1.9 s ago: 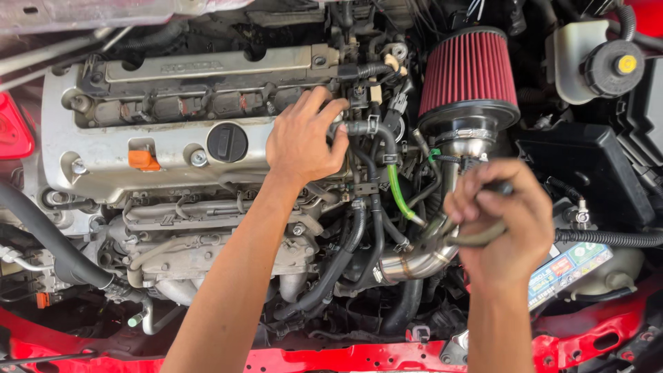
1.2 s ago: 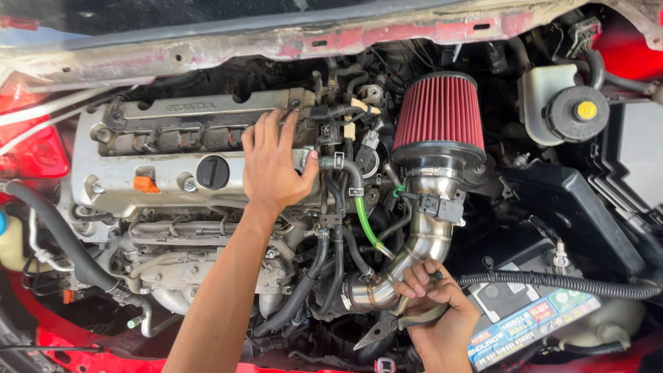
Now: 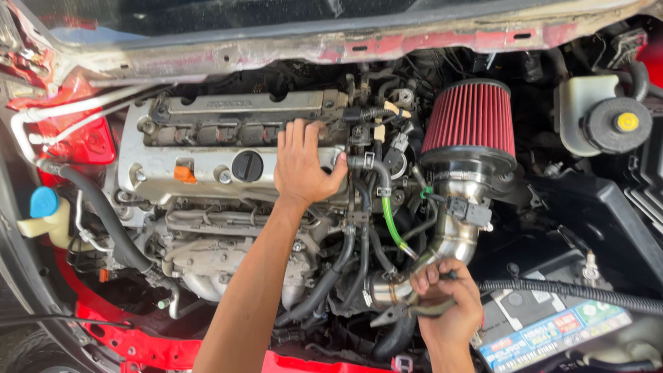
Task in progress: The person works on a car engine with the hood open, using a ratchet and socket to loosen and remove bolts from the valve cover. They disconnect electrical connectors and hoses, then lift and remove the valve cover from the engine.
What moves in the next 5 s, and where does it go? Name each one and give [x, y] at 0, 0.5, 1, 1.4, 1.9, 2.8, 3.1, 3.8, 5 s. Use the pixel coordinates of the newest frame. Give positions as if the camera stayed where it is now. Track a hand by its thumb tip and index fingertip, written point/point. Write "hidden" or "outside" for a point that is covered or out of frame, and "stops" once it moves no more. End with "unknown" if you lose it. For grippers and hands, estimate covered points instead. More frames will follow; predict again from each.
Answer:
pliers with olive handles: [414, 306] outside outside outside outside hidden hidden outside hidden
left hand: [340, 158]/[322, 130] outside/[353, 365] outside outside outside outside outside outside outside
right hand: [445, 284]/[445, 271] [433, 324]/[432, 314] outside outside outside outside outside outside outside

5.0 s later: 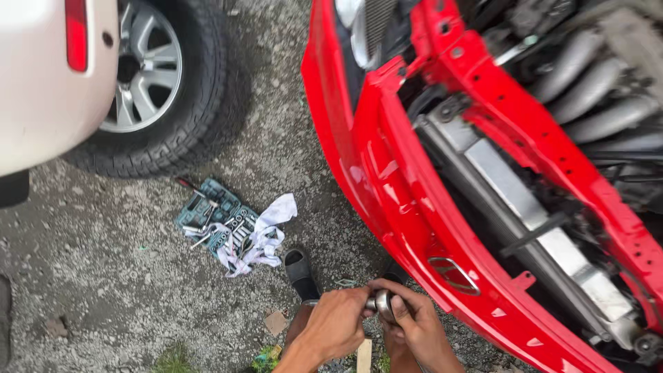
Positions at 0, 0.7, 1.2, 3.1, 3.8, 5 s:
chrome ratchet with extension bar: [384, 306] [485, 306] [513, 254] [599, 289] [636, 260] outside
small chrome socket: hidden [403, 271] [439, 184] [550, 214] [565, 152] [600, 141]
left hand: [358, 313]/[364, 303] [451, 312]/[460, 289] [466, 232]/[480, 219] [553, 216]/[554, 214] [553, 160]/[573, 146] [589, 147]/[606, 135]
right hand: [392, 296]/[374, 285] [513, 307]/[478, 284] [498, 246]/[499, 243] [604, 306]/[617, 316] [604, 248]/[604, 270] [633, 248]/[642, 271]

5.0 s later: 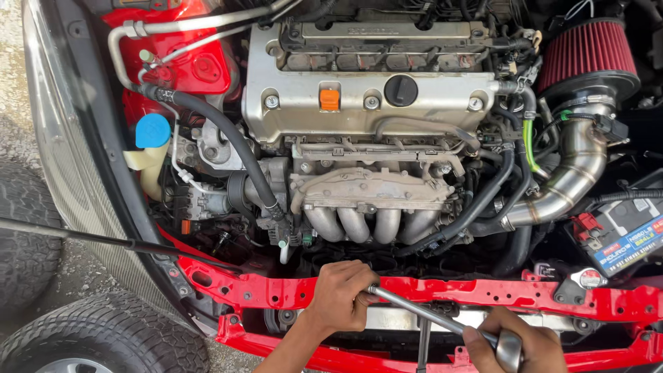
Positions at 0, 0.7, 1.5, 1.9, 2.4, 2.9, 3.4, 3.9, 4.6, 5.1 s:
chrome ratchet with extension bar: [487, 340] [481, 352] [446, 212] [430, 222] [450, 208] [474, 191] [507, 167] outside outside outside
small chrome socket: [370, 288] [375, 296] [358, 198] [355, 211] [365, 196] [377, 179] [391, 160] [446, 43] [478, 39] [473, 38]
left hand: [369, 295]/[367, 286] [372, 302]/[373, 291] [373, 210]/[362, 193] [367, 218]/[356, 206] unknown
right hand: [464, 333]/[485, 344] [456, 342]/[478, 352] [435, 206]/[445, 219] [427, 218]/[428, 228] unknown

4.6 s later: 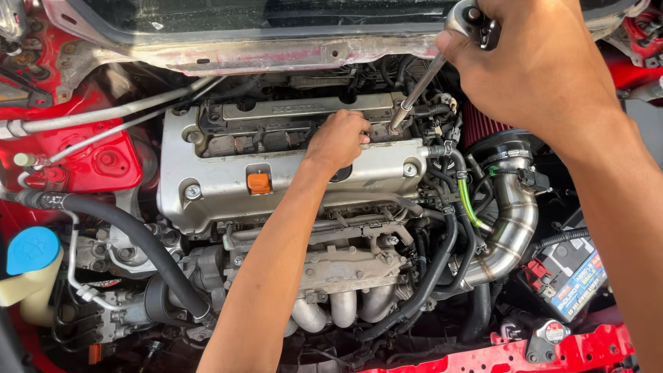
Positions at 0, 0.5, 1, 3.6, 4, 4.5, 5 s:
chrome ratchet with extension bar: [458, 26] [442, 35] [403, 42] [441, 65] [404, 36] [408, 43] [402, 56]
small chrome socket: [395, 124] [389, 125] [369, 127] hidden hidden hidden hidden
left hand: [361, 140]/[367, 133] [363, 123]/[372, 115] [371, 128]/[374, 117] [436, 2]/[416, 33] [399, 82]/[403, 84] [406, 86]/[406, 78] [402, 96]/[401, 86]
right hand: [448, 46]/[487, 42] [426, 45]/[455, 38] [384, 43]/[411, 40] [457, 94]/[488, 94] [415, 65]/[423, 21] [397, 55]/[401, 48] unknown

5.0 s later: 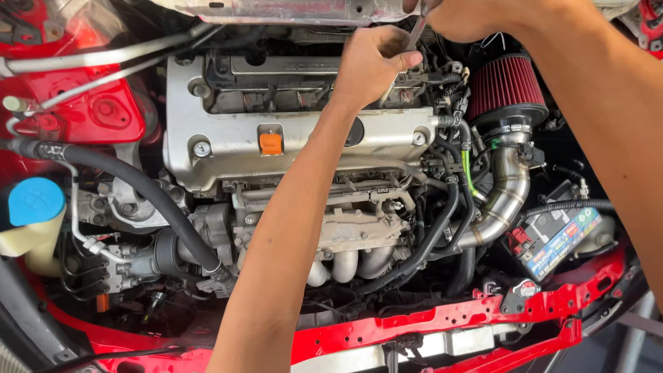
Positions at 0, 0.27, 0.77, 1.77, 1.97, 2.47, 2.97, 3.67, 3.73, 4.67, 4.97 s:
chrome ratchet with extension bar: [423, 16] [463, 44] outside [381, 71] [346, 34] [387, 58] [377, 13] [372, 20] [364, 11] [510, 256] outside
small chrome socket: hidden hidden [374, 72] [330, 95] [329, 99] hidden hidden hidden hidden [373, 281] outside
left hand: [418, 59]/[417, 49] [411, 72]/[409, 55] [371, 74]/[383, 43] [325, 97]/[326, 95] [312, 11]/[349, 34] outside outside outside outside [361, 295]/[356, 295] outside

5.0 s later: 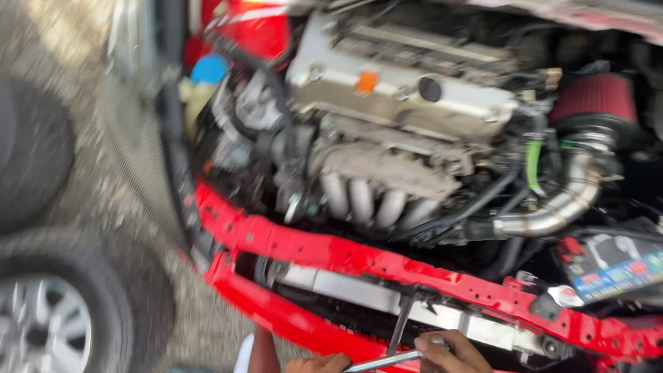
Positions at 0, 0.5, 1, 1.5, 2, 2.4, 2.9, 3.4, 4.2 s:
chrome ratchet with extension bar: [420, 352] outside outside [266, 370] outside outside outside outside [258, 371]
small chrome socket: [378, 321] outside outside hidden hidden hidden hidden hidden hidden
left hand: [352, 369]/[343, 361] outside outside outside outside outside outside outside outside
right hand: [417, 339]/[420, 349] outside outside [255, 359]/[253, 366] outside outside outside outside [255, 362]/[266, 357]

